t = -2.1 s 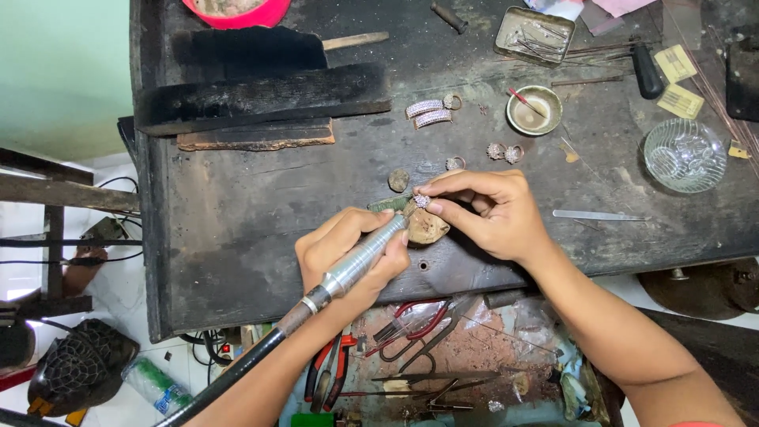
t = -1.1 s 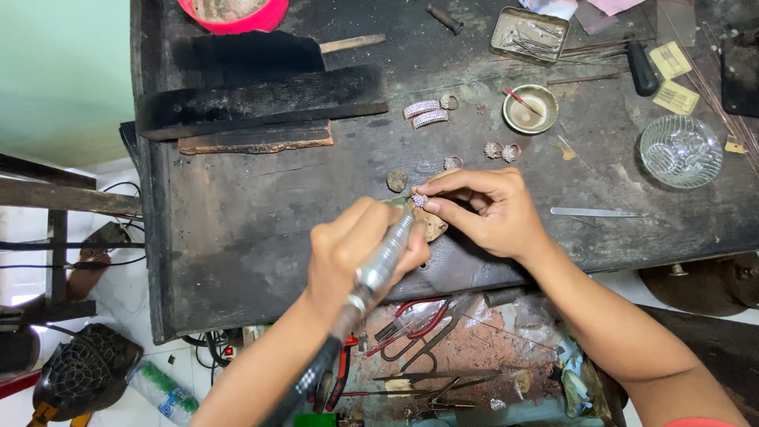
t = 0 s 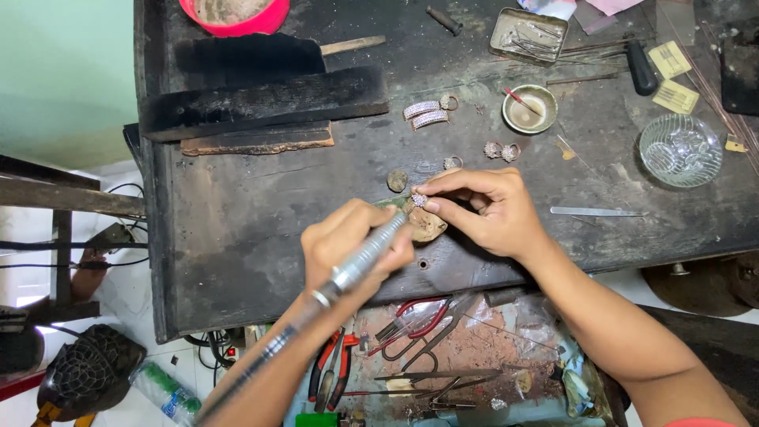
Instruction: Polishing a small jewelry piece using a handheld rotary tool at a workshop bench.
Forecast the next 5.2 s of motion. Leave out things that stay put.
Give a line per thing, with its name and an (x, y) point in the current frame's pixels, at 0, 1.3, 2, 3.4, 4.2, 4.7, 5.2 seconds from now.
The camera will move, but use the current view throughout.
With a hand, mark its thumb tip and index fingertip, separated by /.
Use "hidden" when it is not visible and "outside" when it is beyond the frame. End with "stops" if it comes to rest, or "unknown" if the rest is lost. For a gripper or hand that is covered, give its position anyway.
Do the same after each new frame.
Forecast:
silver rotary tool handpiece with black flexible shaft: (364, 256) (284, 223) (344, 197) (363, 269) (368, 274) stops
left hand: (407, 222)/(394, 224) (326, 186)/(322, 213) (382, 175)/(374, 189) (402, 239)/(391, 237) (403, 240)/(397, 234) stops

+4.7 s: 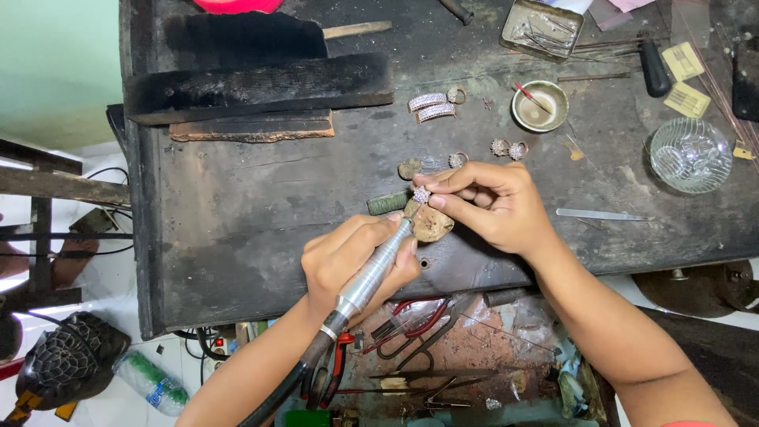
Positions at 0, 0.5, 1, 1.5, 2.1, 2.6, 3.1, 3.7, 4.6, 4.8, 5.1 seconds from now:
silver rotary tool handpiece with black flexible shaft: (371, 274) (373, 272) (373, 273) (372, 268) (383, 265) (395, 290) (408, 292) (371, 279) (346, 259) (343, 255) (333, 247)
left hand: (409, 238)/(404, 233) (411, 239)/(403, 230) (414, 237)/(405, 230) (412, 232)/(402, 232) (416, 222)/(409, 229) (426, 238)/(419, 232) (427, 238)/(422, 234) (412, 237)/(406, 233) (391, 224)/(379, 225) (389, 220)/(378, 224) (386, 215)/(376, 214)

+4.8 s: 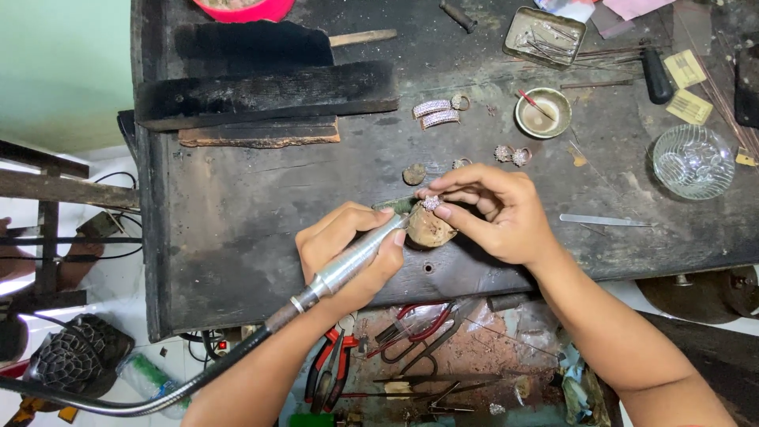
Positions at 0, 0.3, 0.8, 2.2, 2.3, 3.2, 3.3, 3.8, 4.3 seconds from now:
silver rotary tool handpiece with black flexible shaft: (353, 259) (344, 250) (345, 251) (363, 235) (372, 246) (377, 282) (381, 284) stops
left hand: (399, 225)/(388, 228) (396, 220)/(385, 218) (398, 218)/(388, 216) (419, 211)/(397, 210) (423, 215)/(404, 218) (418, 245)/(409, 235) (419, 245)/(412, 237) stops

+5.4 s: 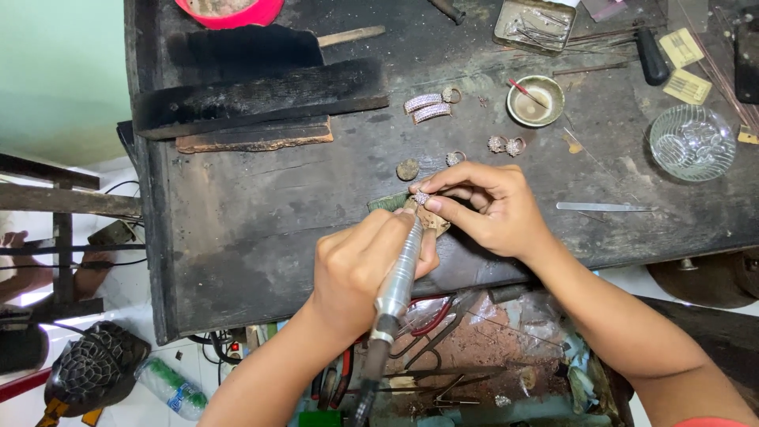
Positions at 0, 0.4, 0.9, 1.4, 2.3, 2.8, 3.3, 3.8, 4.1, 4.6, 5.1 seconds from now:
silver rotary tool handpiece with black flexible shaft: (401, 274) (381, 274) (371, 273) (368, 275) (381, 278) (390, 274) (392, 273) (392, 268) (391, 275) (365, 275) (354, 265)
left hand: (427, 232)/(414, 227) (414, 226)/(407, 225) (409, 242)/(400, 230) (412, 241)/(400, 228) (409, 240)/(406, 231) (418, 234)/(412, 230) (423, 225)/(413, 225) (427, 224)/(414, 221) (418, 231)/(412, 227) (410, 243)/(401, 237) (397, 231)/(390, 221)

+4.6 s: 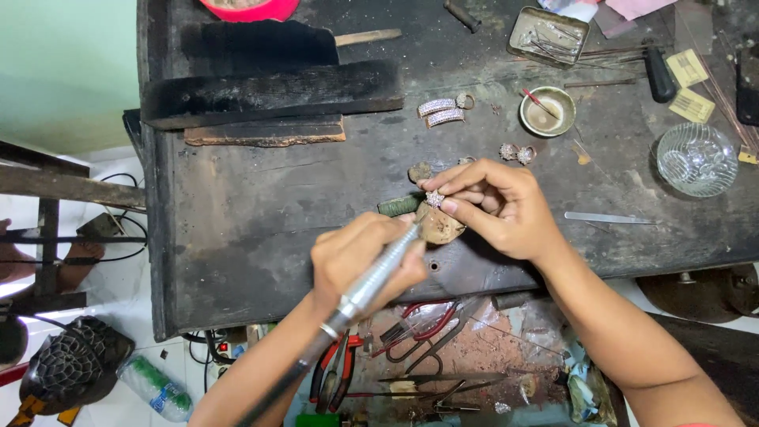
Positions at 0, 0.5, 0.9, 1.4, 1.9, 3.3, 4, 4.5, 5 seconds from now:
silver rotary tool handpiece with black flexible shaft: (376, 276) (367, 266) (369, 263) (362, 254) (362, 254) (359, 247) (389, 287) (394, 288) (374, 270)
left hand: (422, 246)/(413, 240) (412, 233)/(404, 223) (415, 233)/(406, 224) (409, 220)/(401, 217) (413, 219)/(402, 218) (416, 214)/(400, 217) (426, 242)/(424, 232) (424, 245)/(426, 237) (419, 242)/(411, 233)
right hand: (441, 202)/(439, 191) (439, 200)/(433, 182) (453, 195)/(449, 176) (439, 205)/(439, 182) (434, 205)/(434, 186) (431, 209)/(429, 199) (443, 209)/(438, 192) stops

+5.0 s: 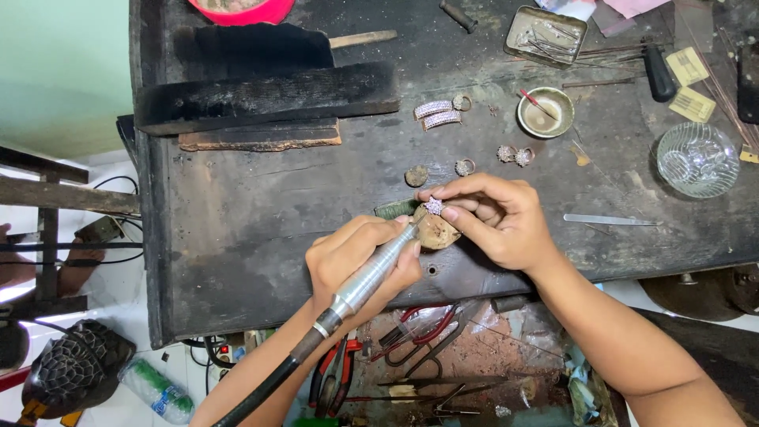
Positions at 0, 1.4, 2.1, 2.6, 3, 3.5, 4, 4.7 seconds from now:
silver rotary tool handpiece with black flexible shaft: (370, 274) (399, 267) (406, 271) (356, 257) (357, 257) (370, 258) (415, 268) (362, 246)
left hand: (415, 245)/(407, 236) (435, 225)/(424, 231) (435, 228)/(423, 236) (413, 222)/(399, 226) (412, 221)/(397, 226) (425, 220)/(407, 225) (440, 225)/(425, 234) (422, 220)/(404, 215)

